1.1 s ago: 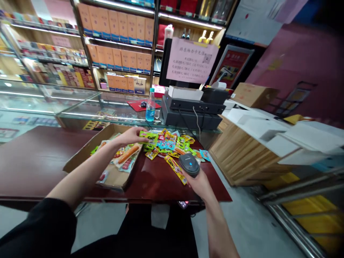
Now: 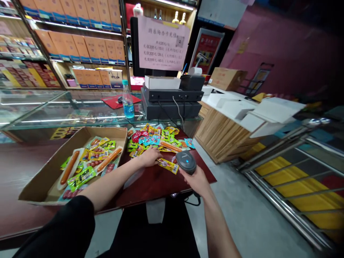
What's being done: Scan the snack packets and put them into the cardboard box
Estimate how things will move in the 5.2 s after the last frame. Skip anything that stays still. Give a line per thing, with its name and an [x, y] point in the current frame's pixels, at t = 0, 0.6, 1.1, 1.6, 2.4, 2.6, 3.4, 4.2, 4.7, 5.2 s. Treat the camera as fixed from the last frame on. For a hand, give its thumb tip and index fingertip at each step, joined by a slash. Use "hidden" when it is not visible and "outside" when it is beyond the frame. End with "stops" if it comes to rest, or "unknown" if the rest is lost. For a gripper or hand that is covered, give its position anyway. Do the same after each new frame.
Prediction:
gray barcode scanner: [186, 162] [184, 158] [184, 158] [184, 158] [168, 154] [169, 153] [167, 154] [165, 157] stops
long yellow sausage packet: [167, 165] [167, 145] [166, 146] [158, 138] [92, 160] stops
small yellow snack packet: [140, 150] [140, 150] [140, 150] [140, 150] [140, 150] [140, 150] [139, 150] [146, 145] [143, 143] [148, 145]
left hand: [159, 163]/[163, 159] [160, 148]/[159, 144] [160, 148]/[159, 144] [154, 141]/[152, 136] [133, 146]/[133, 145] [139, 150]/[136, 150] [141, 153]/[140, 151] [143, 145]/[145, 141] [140, 137]/[147, 141] [147, 145]/[146, 144]
right hand: [180, 168]/[181, 165] [178, 165]/[178, 163] [178, 165]/[179, 163] [177, 165]/[178, 166] [164, 161]/[164, 155] [164, 160]/[165, 154] [163, 161]/[163, 155] [162, 165]/[161, 161] stops

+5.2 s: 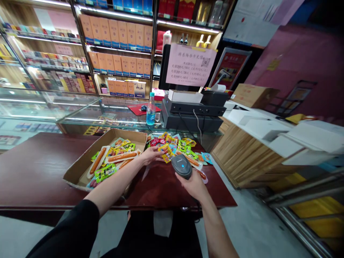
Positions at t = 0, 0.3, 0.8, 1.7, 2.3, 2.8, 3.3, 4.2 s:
gray barcode scanner: [182, 166] [182, 167] [180, 168] [180, 170] [182, 166] [181, 163] [198, 169] [182, 164]
small yellow snack packet: [166, 153] [167, 154] [166, 154] [166, 153] [162, 145] hidden hidden hidden
curved sausage packet with red back: [157, 142] [157, 142] [157, 142] [157, 142] [157, 142] [157, 142] [157, 142] [166, 146]
left hand: [166, 153]/[165, 151] [166, 154]/[162, 149] [167, 156]/[162, 151] [166, 155]/[162, 150] [163, 147]/[158, 143] [135, 141]/[132, 139] [160, 145]/[160, 142] [166, 149]/[163, 146]
right hand: [178, 173]/[177, 169] [178, 173]/[177, 169] [176, 175]/[176, 168] [176, 177]/[177, 170] [177, 173]/[177, 168] [177, 168]/[177, 164] [192, 174]/[192, 169] [177, 171]/[177, 165]

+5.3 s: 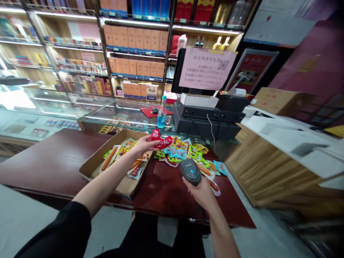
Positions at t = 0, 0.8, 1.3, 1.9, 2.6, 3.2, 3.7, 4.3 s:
gray barcode scanner: [190, 171] [201, 176] [200, 175] [199, 174] [194, 164] [198, 156] [191, 152] [184, 148]
curved sausage packet with red back: [161, 140] [128, 162] stops
blue snack packet: hidden hidden hidden hidden [179, 149] [165, 138] [132, 149] [132, 149]
green snack packet: hidden hidden hidden hidden [161, 155] [161, 155] [161, 155] [163, 141]
left hand: [160, 142]/[158, 140] [171, 150]/[171, 149] [169, 150]/[164, 151] [167, 154]/[166, 148] [178, 151]/[176, 150] [166, 139]/[164, 138] [155, 147]/[153, 147] [165, 147]/[162, 142]
right hand: [184, 178]/[185, 174] [195, 182]/[195, 177] unknown

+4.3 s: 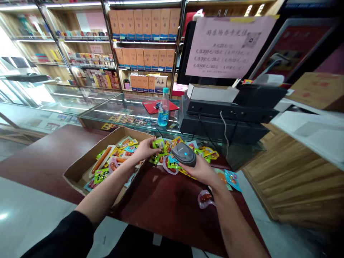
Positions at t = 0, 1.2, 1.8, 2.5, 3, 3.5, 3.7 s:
gray barcode scanner: [184, 155] [179, 160] [186, 156] [198, 152] [193, 154] stops
green snack packet: [159, 145] [163, 148] [129, 152] hidden hidden hidden hidden
blue mini sausage packet: hidden hidden hidden [185, 161] [185, 161] [172, 155] [171, 154]
left hand: [161, 151]/[159, 145] [164, 152]/[162, 152] [137, 139]/[135, 136] [176, 161]/[174, 157] [174, 161]/[171, 161] [173, 147]/[172, 151] [176, 154]/[173, 154]
right hand: [179, 164]/[178, 157] [174, 169]/[173, 160] [180, 165]/[184, 168] [191, 159]/[193, 165] [187, 161]/[191, 166] stops

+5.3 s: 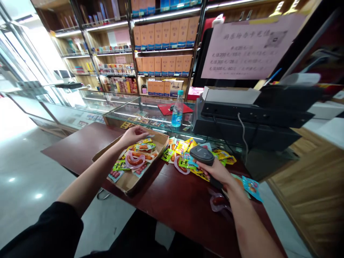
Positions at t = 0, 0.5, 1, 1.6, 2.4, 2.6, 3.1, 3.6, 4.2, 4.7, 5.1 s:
gray barcode scanner: [202, 156] [212, 154] [213, 153] [205, 155] [206, 155] [205, 156] [203, 157] [206, 155] [208, 154] [208, 155] [205, 156]
blue mini sausage packet: [145, 136] [132, 152] stops
green snack packet: [183, 163] [183, 163] [184, 156] [186, 147] [146, 139] [146, 139] [146, 139] hidden hidden hidden hidden
blue mini sausage packet: [195, 160] [195, 160] [195, 160] [195, 160] [195, 160] [186, 162] [183, 153] [159, 133] [140, 145] stops
green snack packet: hidden hidden hidden hidden hidden hidden [192, 160] [192, 160] [192, 160] [189, 159] [186, 145]
left hand: [151, 135]/[147, 135] [188, 155]/[186, 154] [198, 170]/[197, 161] [186, 150]/[183, 151] [181, 157]/[177, 161] [184, 162]/[180, 160] [183, 155]/[181, 151] [159, 136]/[157, 130] [186, 157]/[187, 150] [183, 158]/[183, 154] [183, 144]/[180, 143]
right hand: [195, 162]/[199, 167] [205, 160]/[210, 168] [206, 159]/[210, 166] [200, 162]/[206, 169] [200, 161]/[203, 166] [200, 163]/[204, 168] [198, 165]/[203, 168] [200, 162]/[203, 168] [203, 161]/[208, 169] [203, 161]/[206, 167] [200, 163]/[203, 168]

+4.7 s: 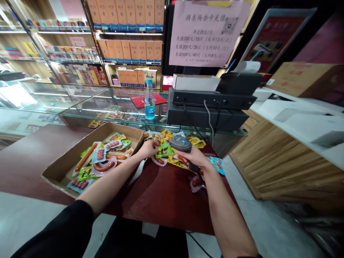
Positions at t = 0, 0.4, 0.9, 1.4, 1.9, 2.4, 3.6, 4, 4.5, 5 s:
green snack packet: [164, 150] [159, 138] [159, 138] [146, 133] [104, 160] stops
curved sausage packet with red back: [159, 161] [159, 161] [159, 161] [159, 161] [159, 161] [159, 161] [155, 139] [154, 138] [143, 131] [112, 146]
left hand: [159, 151]/[159, 146] [157, 137]/[155, 136] [157, 137]/[155, 136] [143, 131]/[142, 130] [101, 139]/[102, 137] [156, 158]/[162, 153] [152, 136]/[150, 134] [152, 137]/[149, 133] [138, 129]/[137, 126] [116, 125]/[114, 122]

